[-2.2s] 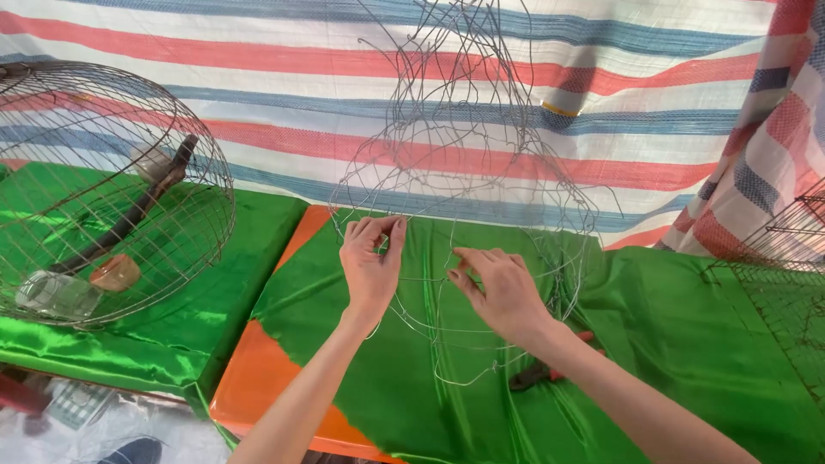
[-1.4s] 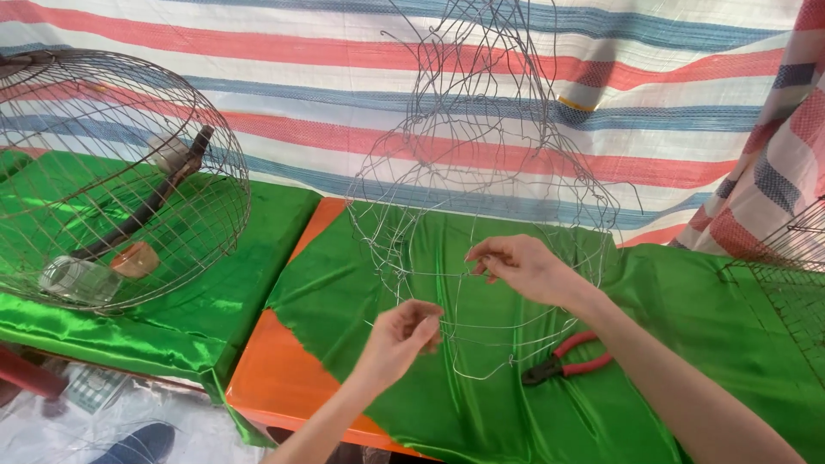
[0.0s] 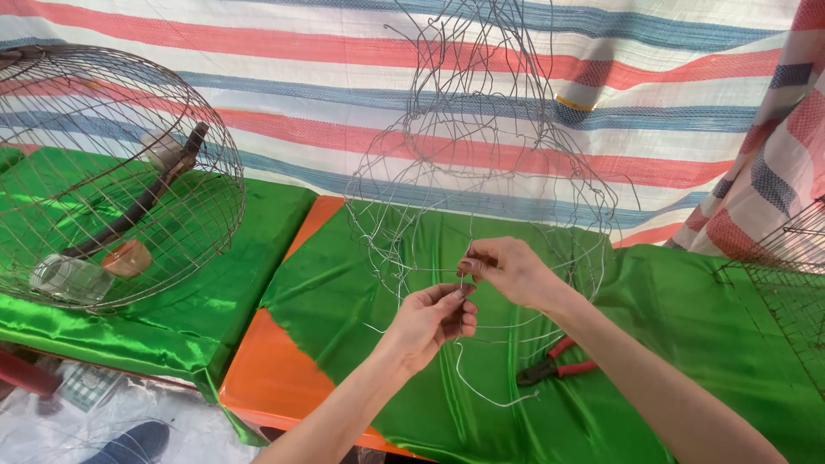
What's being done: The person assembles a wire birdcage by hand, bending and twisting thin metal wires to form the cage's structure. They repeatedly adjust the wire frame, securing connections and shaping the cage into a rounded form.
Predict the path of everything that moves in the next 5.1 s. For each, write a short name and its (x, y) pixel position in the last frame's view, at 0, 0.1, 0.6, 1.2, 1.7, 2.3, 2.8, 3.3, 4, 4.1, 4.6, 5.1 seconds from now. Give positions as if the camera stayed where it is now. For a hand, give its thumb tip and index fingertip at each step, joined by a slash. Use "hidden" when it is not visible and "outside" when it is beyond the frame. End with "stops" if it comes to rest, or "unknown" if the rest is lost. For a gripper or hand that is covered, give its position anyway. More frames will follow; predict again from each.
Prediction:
unfinished silver wire birdcage frame: (477, 193) (477, 193) (479, 192) (483, 195) (482, 197) (478, 189) (481, 192) (481, 192) (484, 196) (482, 195) (483, 185) (488, 180)
left hand: (461, 294)/(471, 289) (459, 296)/(468, 292) (452, 324)/(457, 293) (477, 328)/(469, 298) (479, 326)/(469, 281) (474, 291)/(470, 278) (444, 315)/(461, 289) (338, 185)/(334, 184) (339, 200)/(356, 198) (344, 200)/(354, 203) (348, 190)/(362, 196) (352, 181)/(366, 177)
right hand: (460, 262)/(463, 276) (461, 265)/(464, 278) (464, 264)/(466, 269) (485, 265)/(478, 262) (530, 293)/(484, 272) (506, 290)/(477, 279) (644, 273)/(622, 256) (657, 168)/(610, 170) (632, 228)/(625, 223) (621, 225)/(616, 222) (644, 199)/(607, 204) (640, 188)/(601, 197)

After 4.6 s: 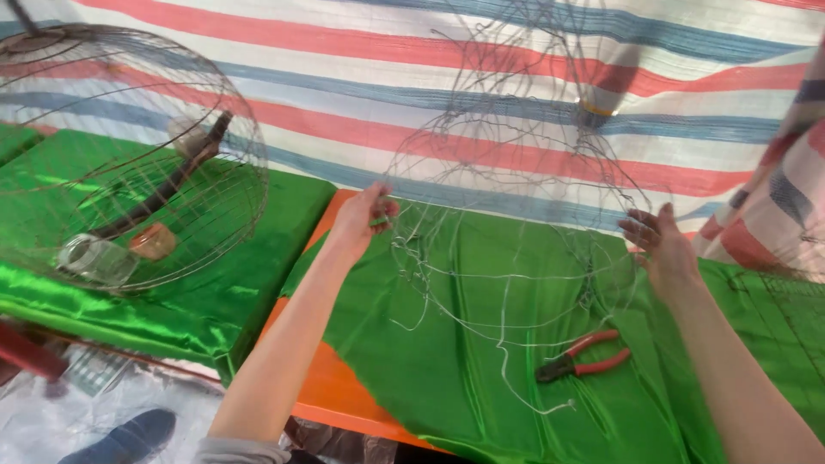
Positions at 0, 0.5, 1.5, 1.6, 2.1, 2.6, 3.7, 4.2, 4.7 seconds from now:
unfinished silver wire birdcage frame: (513, 184) (519, 180) (489, 181) (489, 179) (507, 184) (501, 182) (498, 201) stops
left hand: (378, 184)/(390, 192) (383, 176)/(396, 172) (358, 184)/(361, 175) (355, 185)/(358, 174) (378, 191)/(381, 177) (368, 189)/(373, 177) (366, 209)/(367, 205) (364, 199)/(359, 203) (469, 177)/(444, 136)
right hand: (672, 205)/(632, 209) (670, 193)/(628, 201) (624, 185)/(614, 182) (632, 180)/(619, 175) (628, 212)/(626, 191) (620, 216)/(617, 193) (628, 238)/(616, 213) stops

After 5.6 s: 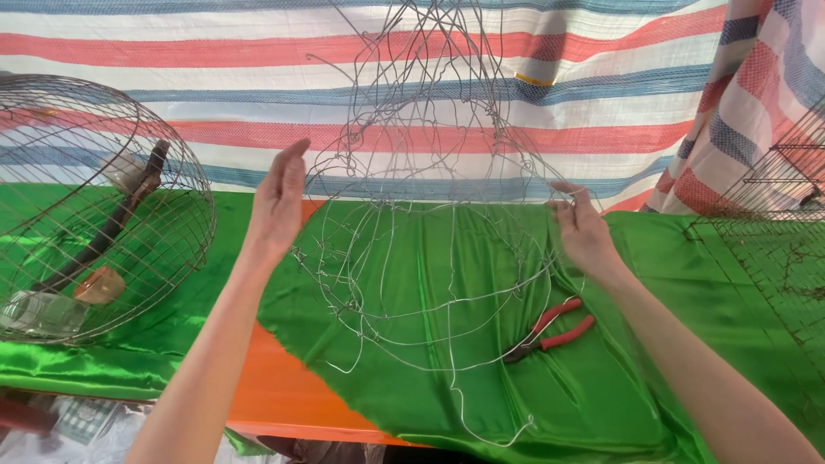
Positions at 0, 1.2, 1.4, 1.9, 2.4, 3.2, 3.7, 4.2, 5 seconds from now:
left hand: (297, 152)/(308, 136) (288, 199)/(299, 195) (293, 198)/(308, 194) (274, 198)/(277, 198) (405, 315)/(415, 287) (435, 302)/(443, 274) (439, 299)/(443, 276) stops
right hand: (560, 208)/(548, 186) (564, 205)/(550, 184) (564, 205)/(553, 184) (563, 205)/(552, 185) (557, 208)/(547, 189) (552, 226)/(556, 194) (571, 242)/(560, 231) (559, 256)/(549, 236) (563, 269)/(544, 243)

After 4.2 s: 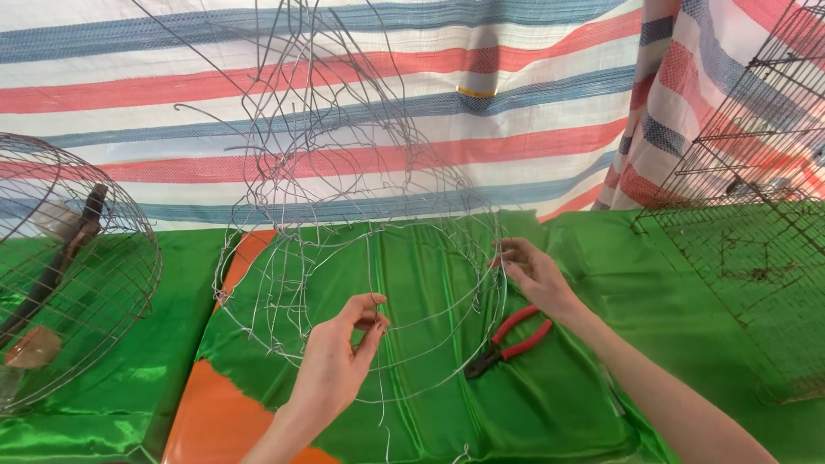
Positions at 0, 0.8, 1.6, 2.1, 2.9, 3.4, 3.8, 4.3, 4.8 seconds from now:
right hand: (504, 266)/(493, 248) (512, 279)/(491, 255) (507, 231)/(495, 239) (497, 239)/(493, 242) (496, 242)/(500, 241) (521, 252)/(496, 254) (512, 264)/(501, 259) (514, 268)/(508, 265) (517, 258)/(495, 267)

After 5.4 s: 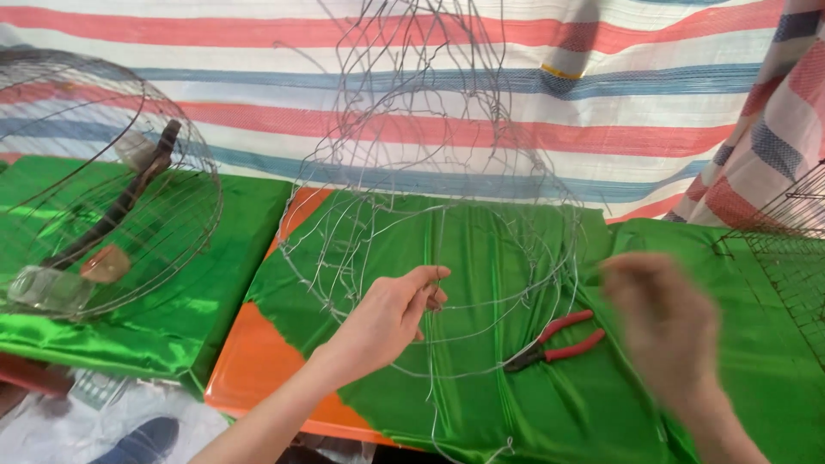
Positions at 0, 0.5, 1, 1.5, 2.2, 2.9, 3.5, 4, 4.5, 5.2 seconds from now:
unfinished silver wire birdcage frame: (429, 196) (426, 212) (424, 213) (425, 213) (422, 209) (418, 208) (418, 206) (419, 206) (428, 204) (426, 205)
left hand: (427, 292)/(448, 274) (393, 312)/(423, 277) (433, 339)/(437, 302) (428, 321)/(441, 302) (434, 361)/(451, 354) (406, 353)/(444, 356) (423, 305)/(418, 307) (415, 234)/(407, 253) (395, 260)/(388, 242) (414, 331)/(427, 323)
right hand: (612, 286)/(610, 268) (447, 308)/(460, 310) (443, 298)/(439, 299) (465, 255)/(450, 238) (431, 300)/(435, 320) (438, 272)/(439, 302) (442, 293)/(453, 318) (430, 297)/(442, 326) (446, 305)/(452, 300) (445, 304)/(451, 299)

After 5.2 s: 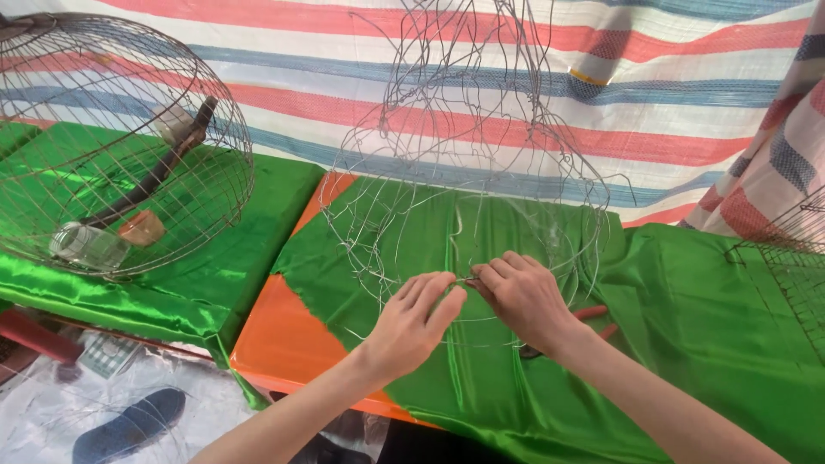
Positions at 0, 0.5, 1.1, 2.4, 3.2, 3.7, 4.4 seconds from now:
left hand: (451, 297)/(464, 291) (465, 285)/(466, 274) (468, 243)/(462, 220) (446, 240)/(450, 222) (467, 263)/(438, 271) (425, 263)/(440, 200) (454, 313)/(437, 279)
right hand: (474, 280)/(479, 276) (475, 262)/(468, 250) (483, 264)/(466, 264) (483, 259)/(472, 268) (474, 253)/(465, 272) (477, 245)/(465, 261) (478, 247)/(468, 260)

